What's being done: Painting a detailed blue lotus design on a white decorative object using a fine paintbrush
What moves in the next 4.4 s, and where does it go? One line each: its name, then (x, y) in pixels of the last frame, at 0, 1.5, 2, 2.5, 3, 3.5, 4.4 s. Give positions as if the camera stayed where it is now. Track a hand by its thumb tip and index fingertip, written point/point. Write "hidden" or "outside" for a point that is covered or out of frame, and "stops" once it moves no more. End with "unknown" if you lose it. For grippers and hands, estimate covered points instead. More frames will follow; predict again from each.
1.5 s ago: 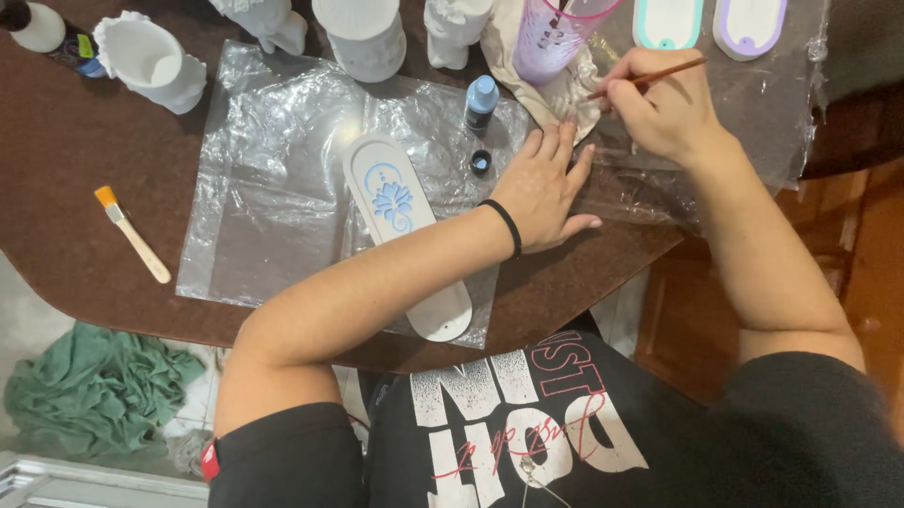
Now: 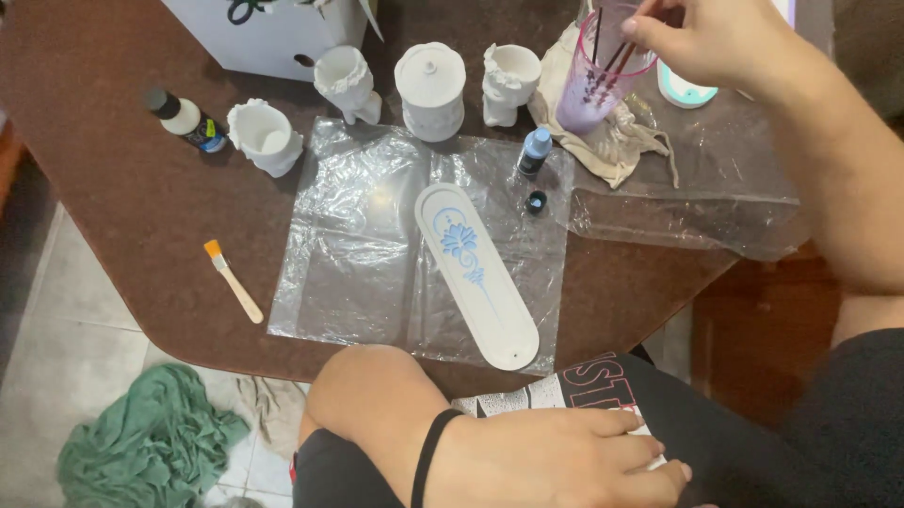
red-orange paintbrush with silver ferrule: hidden hidden hidden hidden (663, 131) (665, 136) (711, 123)
left hand: outside/(677, 487) outside/(740, 507) outside/(738, 504) outside/(708, 464) (640, 251)/(614, 185) (641, 258)/(616, 189) (640, 216)/(631, 153)

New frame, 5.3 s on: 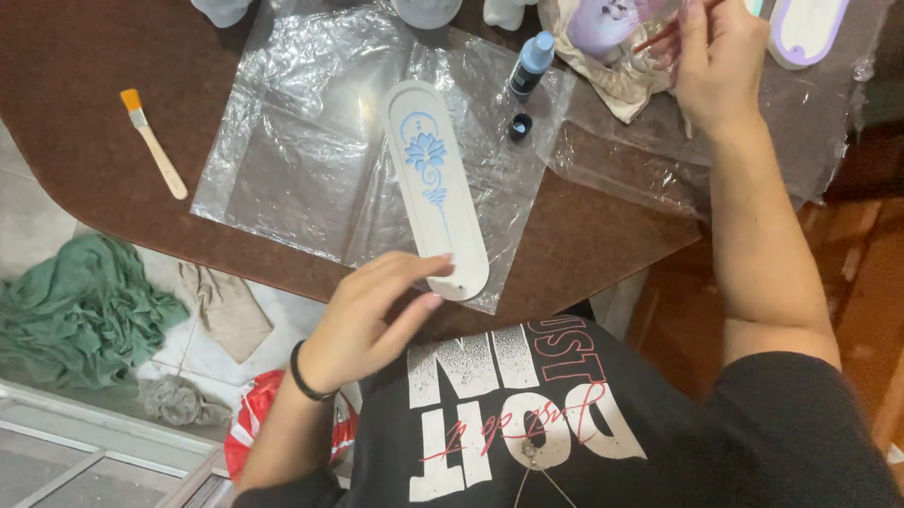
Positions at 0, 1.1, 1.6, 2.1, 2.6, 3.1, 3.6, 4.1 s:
white oblong tray with blue lotus design: (436, 190) (436, 190) (436, 190) (436, 190) (436, 190) (436, 190) (434, 173) (419, 171)
red-orange paintbrush with silver ferrule: (675, 27) (600, 80) (610, 78) (669, 61) (538, 151) (535, 152) (538, 152) (581, 167)
left hand: (438, 303)/(453, 269) (355, 248)/(375, 250) (356, 247)/(377, 251) (350, 245)/(374, 241) (353, 218)/(384, 187) (392, 209)/(390, 175) (383, 168)/(410, 150) (359, 111)/(460, 128)
right hand: outside/(675, 26) (562, 89)/(563, 93) (563, 88)/(565, 93) (644, 56)/(636, 67) (525, 152)/(523, 143) (526, 151)/(520, 146) (531, 149)/(524, 145) (567, 171)/(560, 162)

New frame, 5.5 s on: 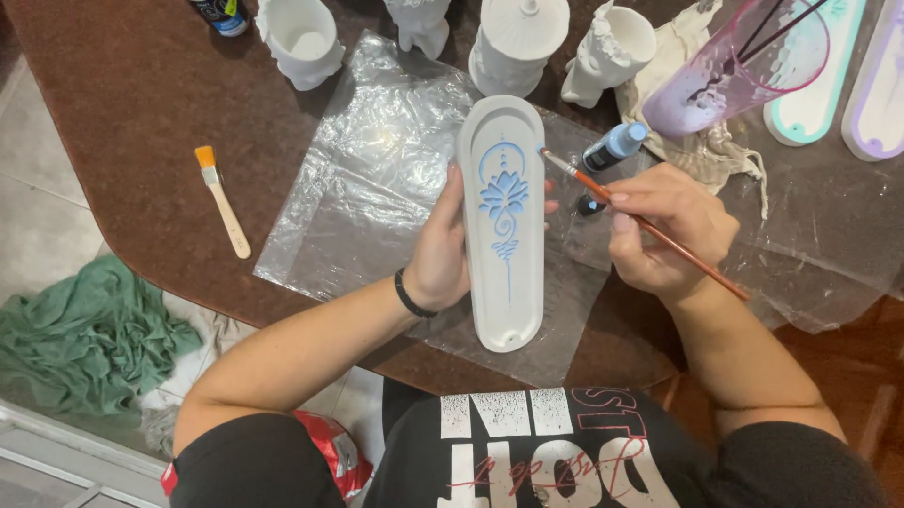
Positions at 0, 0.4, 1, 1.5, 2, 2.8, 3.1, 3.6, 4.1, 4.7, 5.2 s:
white oblong tray with blue lotus design: (504, 223) (502, 222) (502, 221) (498, 216) (493, 209) (481, 203) (477, 198) (476, 198) (477, 197) (486, 199) (487, 200)
red-orange paintbrush with silver ferrule: (646, 224) (647, 227) (649, 240) (647, 247) (643, 255) (629, 267) (627, 273) (629, 275) (628, 275) (721, 190) (695, 193)
left hand: (454, 166)/(533, 161) (453, 164)/(531, 158) (452, 165)/(529, 159) (446, 161)/(526, 156) (440, 155)/(519, 146) (424, 150)/(505, 133) (417, 145)/(504, 133) (417, 145)/(502, 132) (419, 144)/(500, 131) (424, 157)/(494, 135) (427, 159)/(500, 142)
right hand: (621, 206)/(618, 203) (621, 208)/(617, 203) (621, 216)/(617, 217) (618, 224)/(614, 225) (612, 231)/(608, 232) (598, 245)/(592, 245) (597, 253)/(589, 251) (595, 256)/(589, 257) (594, 258)/(590, 262) (673, 194)/(664, 195) (657, 193)/(651, 194)

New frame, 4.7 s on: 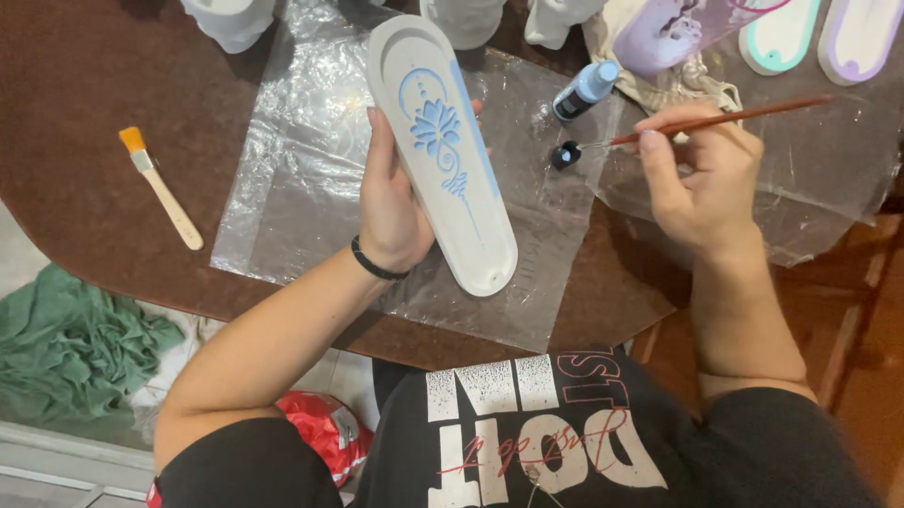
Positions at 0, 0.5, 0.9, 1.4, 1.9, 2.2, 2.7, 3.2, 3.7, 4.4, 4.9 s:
white oblong tray with blue lotus design: (445, 155) (446, 157) (464, 165) stops
red-orange paintbrush with silver ferrule: (703, 123) (675, 129) (667, 211) (628, 207) (627, 216) (623, 209) (633, 234) (641, 247) (630, 241) (626, 283) (627, 295)
left hand: (371, 112)/(451, 81) (374, 114)/(457, 88) (396, 126)/(480, 95) (407, 137)/(499, 107) (408, 136)/(486, 109) (406, 136)/(496, 107) (404, 137)/(493, 105) (404, 135)/(493, 104) stops
right hand: (652, 132)/(643, 134) (635, 133)/(629, 134) (638, 196)/(628, 181) (607, 191)/(593, 182) (601, 196)/(588, 188) (602, 193)/(588, 185) (605, 208)/(588, 208) (608, 220)/(590, 218) (605, 220)/(590, 219) (600, 257)/(581, 256) (600, 272)/(585, 273)

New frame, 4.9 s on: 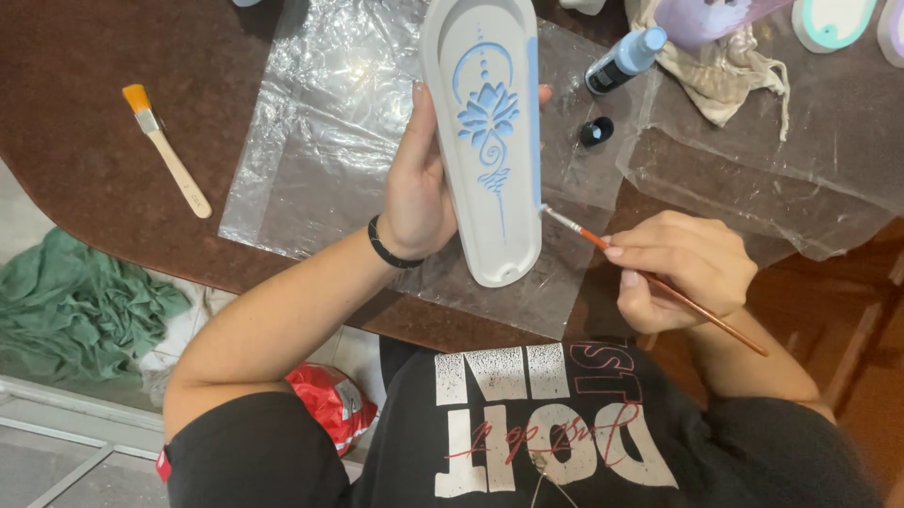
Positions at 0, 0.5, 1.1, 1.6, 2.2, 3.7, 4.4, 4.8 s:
red-orange paintbrush with silver ferrule: (654, 281) (645, 284) (637, 291) (643, 308) (638, 313) (618, 295) (678, 252) (678, 249)
right hand: (627, 255)/(609, 255) (626, 262)/(609, 261) (617, 270)/(601, 267) (620, 283)/(602, 285) (617, 290)/(597, 291) (605, 276)/(591, 273) (650, 248)/(637, 244) (648, 245)/(634, 240)

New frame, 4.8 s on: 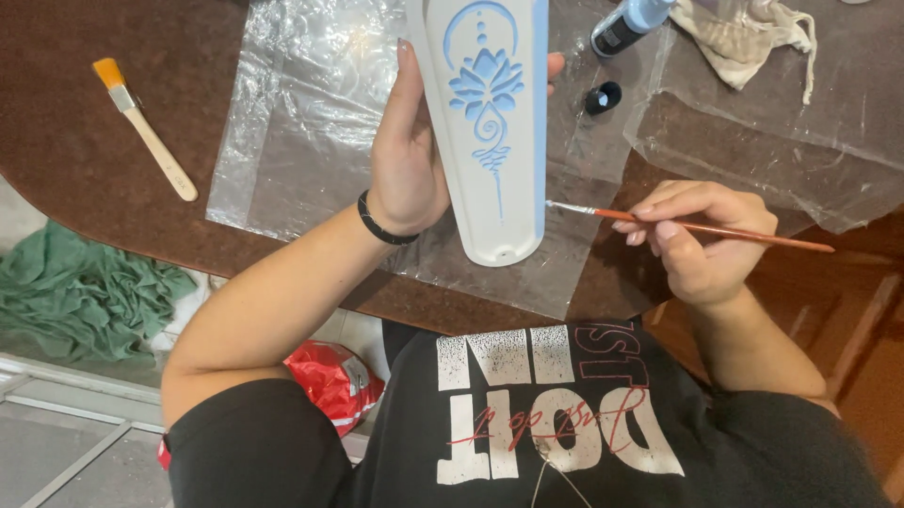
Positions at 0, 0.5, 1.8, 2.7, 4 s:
white oblong tray with blue lotus design: (487, 104) (490, 107) (487, 105) (482, 100) (460, 99)
red-orange paintbrush with silver ferrule: (689, 226) (684, 236) (635, 231) (637, 282) (634, 288)
left hand: (405, 51)/(522, 27) (407, 55)/(524, 30) (412, 54)/(517, 33) (407, 51)/(512, 29) (383, 52)/(481, 27)
right hand: (657, 222)/(642, 217) (646, 225)/(635, 225) (616, 213)/(600, 201) (610, 256)/(589, 254) (618, 264)/(596, 264)

